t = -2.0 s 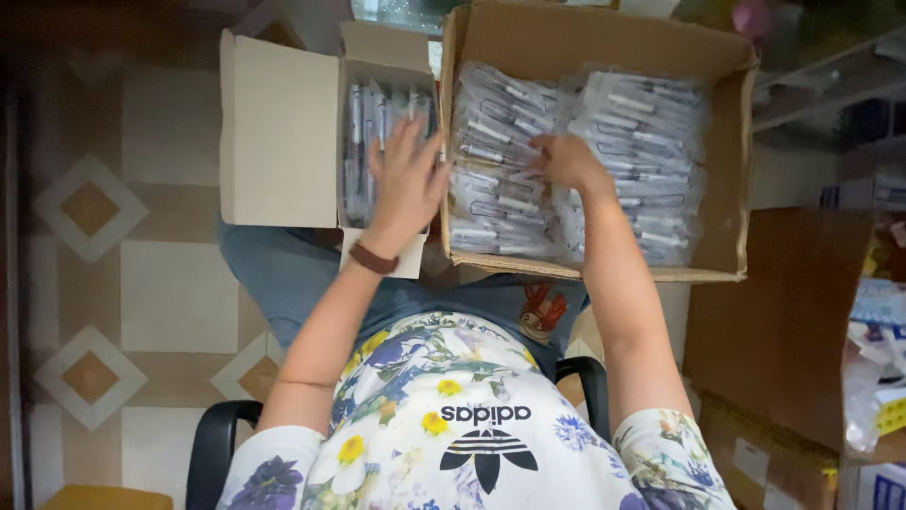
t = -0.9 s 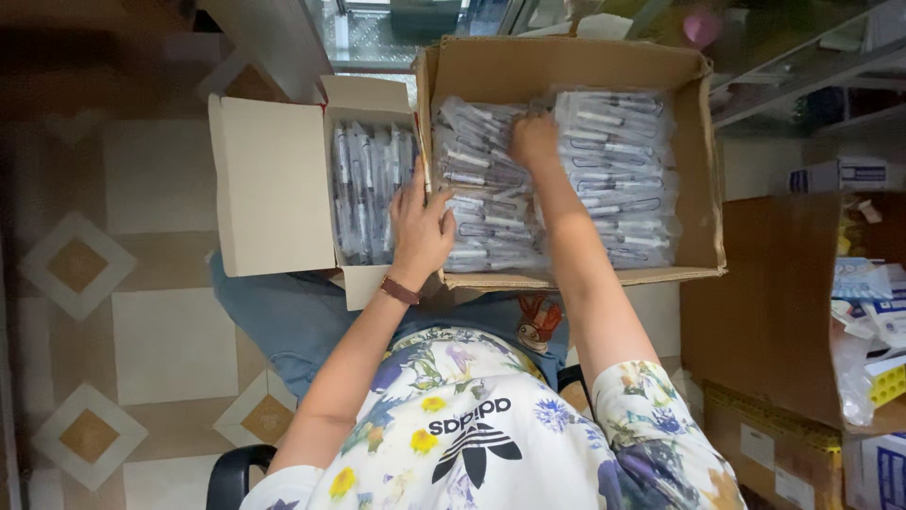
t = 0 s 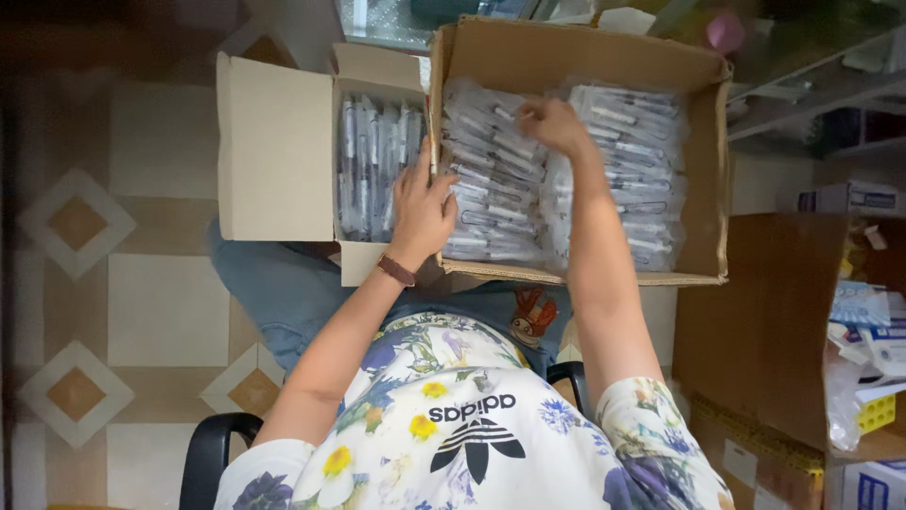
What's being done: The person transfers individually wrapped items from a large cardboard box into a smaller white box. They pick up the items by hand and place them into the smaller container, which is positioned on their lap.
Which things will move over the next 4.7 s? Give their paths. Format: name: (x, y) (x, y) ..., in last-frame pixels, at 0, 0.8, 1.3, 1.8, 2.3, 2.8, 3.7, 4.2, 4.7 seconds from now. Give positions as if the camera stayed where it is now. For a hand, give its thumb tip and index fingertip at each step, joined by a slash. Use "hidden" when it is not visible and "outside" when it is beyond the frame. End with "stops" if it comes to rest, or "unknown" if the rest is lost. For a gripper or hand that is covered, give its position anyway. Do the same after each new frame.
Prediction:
pen-like item in clear wrapper: (494, 122) (463, 164) (383, 116) (419, 153) (422, 148) (416, 160) stops
left hand: (449, 198)/(454, 179) (446, 173)/(454, 150) (395, 153)/(377, 128) (417, 193)/(418, 162) (443, 181)/(435, 151) (457, 198)/(453, 164) stops
right hand: (525, 127)/(524, 118) (525, 156)/(504, 152) (499, 165)/(499, 152) (501, 172)/(501, 158) (503, 176)/(505, 156) (497, 177)/(501, 161) (524, 142)/(525, 140) (497, 149)/(510, 141) (509, 153)/(521, 150)

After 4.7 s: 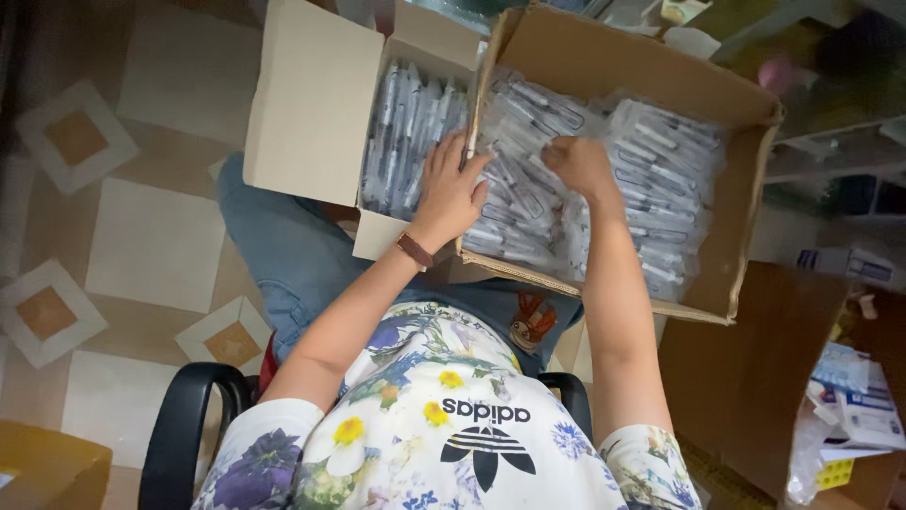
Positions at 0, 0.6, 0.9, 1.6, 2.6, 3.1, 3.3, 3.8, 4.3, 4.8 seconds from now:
pen-like item in clear wrapper: (527, 150) (494, 154) (433, 80) (419, 108) (410, 131) stops
pen-like item in clear wrapper: (518, 187) (518, 187) (518, 187) (518, 187) (518, 187) (518, 187) (511, 173) (535, 125) (539, 96) (468, 158)
left hand: (483, 185)/(487, 157) (464, 156)/(471, 153) (401, 133)/(399, 112) (406, 151)/(403, 123) (393, 178)/(395, 132) (482, 207)/(486, 173) (451, 178)/(453, 160) (423, 190)/(419, 162) (423, 177)/(420, 163) (482, 170)/(474, 146)
right hand: (544, 154)/(556, 154) (517, 162)/(509, 140) (536, 133)/(549, 87) (527, 143)/(525, 131) (531, 154)/(529, 142) (509, 197)/(523, 170) (517, 189)/(529, 170) (534, 154)/(552, 143) (537, 122)/(549, 119) (493, 169)/(482, 159)

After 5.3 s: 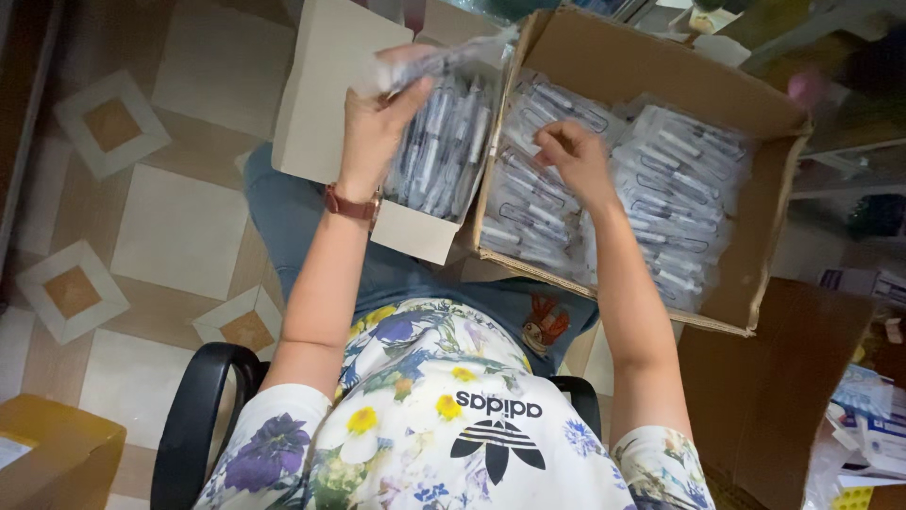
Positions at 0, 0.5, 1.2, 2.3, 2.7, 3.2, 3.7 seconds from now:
pen-like item in clear wrapper: (443, 60) (420, 111) (428, 122) (446, 118) (451, 122) (439, 126) (453, 127)
left hand: (427, 88)/(429, 68) (400, 151)/(429, 128) (406, 169)/(440, 144) (436, 137)/(437, 87) (444, 149)/(445, 100) (435, 144)/(430, 92) (510, 193)/(519, 158)
right hand: (542, 135)/(538, 136) (533, 161)/(532, 152) (528, 166)/(527, 157) (528, 167)/(528, 161) (532, 170)/(532, 163) (542, 178)/(540, 163) (541, 205)/(543, 196)

